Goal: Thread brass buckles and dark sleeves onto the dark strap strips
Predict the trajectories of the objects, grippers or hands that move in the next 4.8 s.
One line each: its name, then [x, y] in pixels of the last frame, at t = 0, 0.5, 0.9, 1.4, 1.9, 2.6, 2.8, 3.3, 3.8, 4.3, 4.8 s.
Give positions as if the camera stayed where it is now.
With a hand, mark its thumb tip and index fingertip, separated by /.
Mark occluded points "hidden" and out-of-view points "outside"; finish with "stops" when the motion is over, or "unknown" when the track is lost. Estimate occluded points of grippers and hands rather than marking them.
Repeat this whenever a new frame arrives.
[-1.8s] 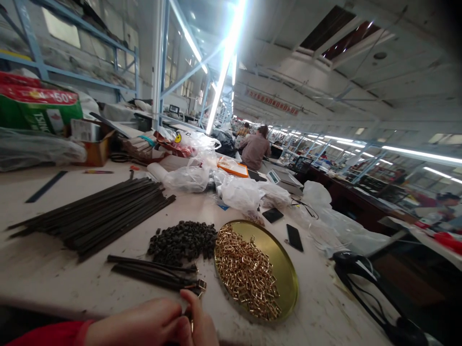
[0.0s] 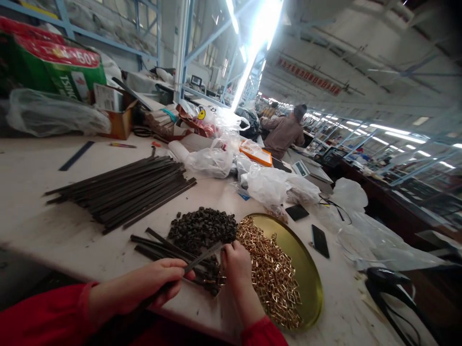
dark strap strip: [170, 282] [188, 278] [193, 284] [192, 286] [196, 283] [185, 283] [185, 286] [190, 282] [178, 312] [184, 298] [193, 292]
small dark sleeve: hidden [221, 258] [221, 275] [219, 278] [193, 303] [208, 289] [206, 293] [230, 278] [222, 282] [219, 288] [210, 287]
left hand: [186, 273]/[192, 279] [228, 257]/[220, 261] [223, 283]/[213, 281] [219, 281]/[214, 277] [215, 286]/[213, 283] [206, 292]/[203, 290] [204, 299]/[200, 297] [198, 280]/[190, 297] [192, 311]/[190, 324] [197, 294]/[195, 304] [204, 292]/[201, 307]
right hand: [227, 253]/[224, 254] [225, 266]/[220, 263] [226, 279]/[221, 280] [223, 285]/[218, 287] [203, 302]/[199, 307] [211, 295]/[210, 304] [209, 301]/[209, 308] [234, 280]/[234, 278] [226, 281]/[227, 283] [226, 283]/[225, 285] [215, 288]/[214, 290]

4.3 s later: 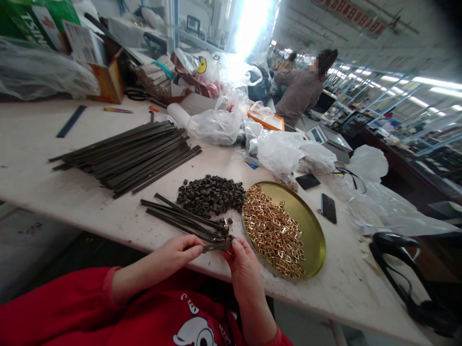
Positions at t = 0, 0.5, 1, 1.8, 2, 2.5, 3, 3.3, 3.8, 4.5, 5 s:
dark strap strip: [195, 252] [203, 247] [205, 253] [214, 233] [217, 231] [205, 233] [203, 233] [203, 234] [203, 233] [204, 235] [203, 239]
small dark sleeve: [227, 244] [219, 243] [215, 256] hidden hidden hidden hidden hidden hidden hidden hidden
brass buckle: hidden hidden hidden hidden [260, 203] [235, 217] [231, 222] [228, 227] [228, 228] [228, 234] [228, 237]
left hand: [207, 249]/[205, 256] [213, 247]/[211, 259] [214, 259]/[211, 275] [231, 224]/[222, 237] [237, 223]/[224, 236] [242, 217]/[232, 223] [232, 220]/[225, 227] [229, 231]/[225, 231] [230, 230]/[224, 228] [235, 236]/[227, 236] [230, 237]/[224, 239]
right hand: [234, 240]/[233, 242] [224, 244]/[223, 246] [221, 258]/[218, 251] [263, 211]/[260, 203] [260, 205]/[255, 206] [235, 220]/[230, 218] [234, 228]/[227, 230] [233, 228]/[231, 224] [228, 231]/[226, 231] [235, 231]/[231, 236] [224, 235]/[223, 239]

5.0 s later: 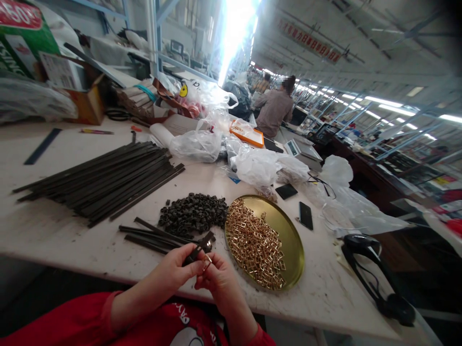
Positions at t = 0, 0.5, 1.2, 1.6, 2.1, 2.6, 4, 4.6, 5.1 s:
dark strap strip: [182, 266] [178, 265] [182, 265] [184, 267] [184, 269] [184, 268] [188, 268] [189, 274] [189, 273]
left hand: [208, 262]/[203, 263] [201, 261]/[204, 258] [198, 258]/[196, 263] [201, 261]/[195, 267] [200, 265]/[197, 270] [200, 263]/[198, 266] [202, 263]/[199, 266] [207, 270]/[202, 275] [207, 268]/[200, 275]
right hand: [202, 260]/[203, 263] [206, 260]/[208, 259] [199, 263]/[204, 254] [202, 261]/[209, 251] [203, 263]/[200, 261] [204, 262]/[200, 260] [205, 265]/[202, 265] [205, 266]/[205, 270] [207, 265]/[206, 267]

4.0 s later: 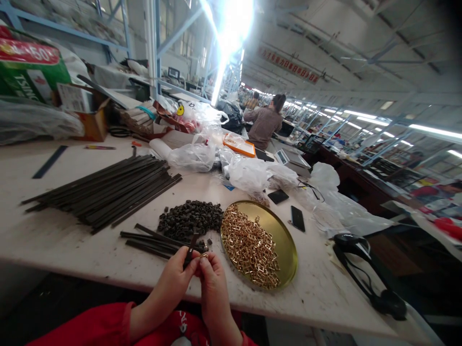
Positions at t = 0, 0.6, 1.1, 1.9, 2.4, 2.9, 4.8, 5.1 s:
brass buckle: [202, 255] [201, 257] [203, 254] [202, 257] [213, 252] [199, 255] hidden hidden
right hand: [202, 259]/[199, 260] [202, 260]/[202, 264] [203, 257]/[203, 261] [203, 258]/[202, 263] [213, 252]/[215, 248] [199, 255]/[198, 252] unknown

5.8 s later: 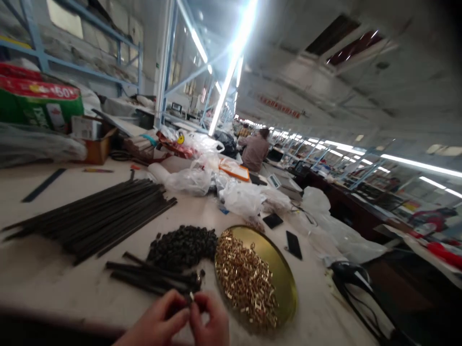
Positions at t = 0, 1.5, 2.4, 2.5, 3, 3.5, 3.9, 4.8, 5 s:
dark strap strip: [182, 304] [189, 284] [184, 291] [183, 291] [188, 291] [184, 297] [184, 318] [190, 308] [186, 319]
small dark sleeve: hidden hidden hidden [210, 280] [195, 279] [186, 292] [192, 295] hidden hidden
right hand: [194, 298]/[191, 296] [208, 270]/[204, 272] [217, 282]/[213, 285] [212, 281]/[209, 285] [198, 279]/[196, 281] [192, 296]/[186, 298] [188, 305]/[190, 280] [187, 311]/[186, 300] [191, 310]/[187, 309]

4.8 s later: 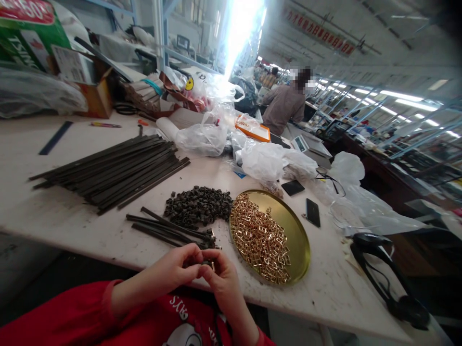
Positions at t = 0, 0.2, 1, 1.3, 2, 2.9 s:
dark strap strip: [204, 264] [200, 275] [203, 280] [205, 285] [188, 295] [154, 262]
left hand: [202, 269]/[199, 266] [199, 276]/[199, 270] [204, 280]/[206, 273] [200, 278]/[204, 278] [203, 281]/[192, 286] [193, 267]/[200, 256]
right hand: [200, 266]/[200, 257] [205, 267]/[200, 265] [212, 263]/[209, 268] [207, 270]/[202, 266] [204, 287]/[197, 264] [207, 257]/[204, 242]

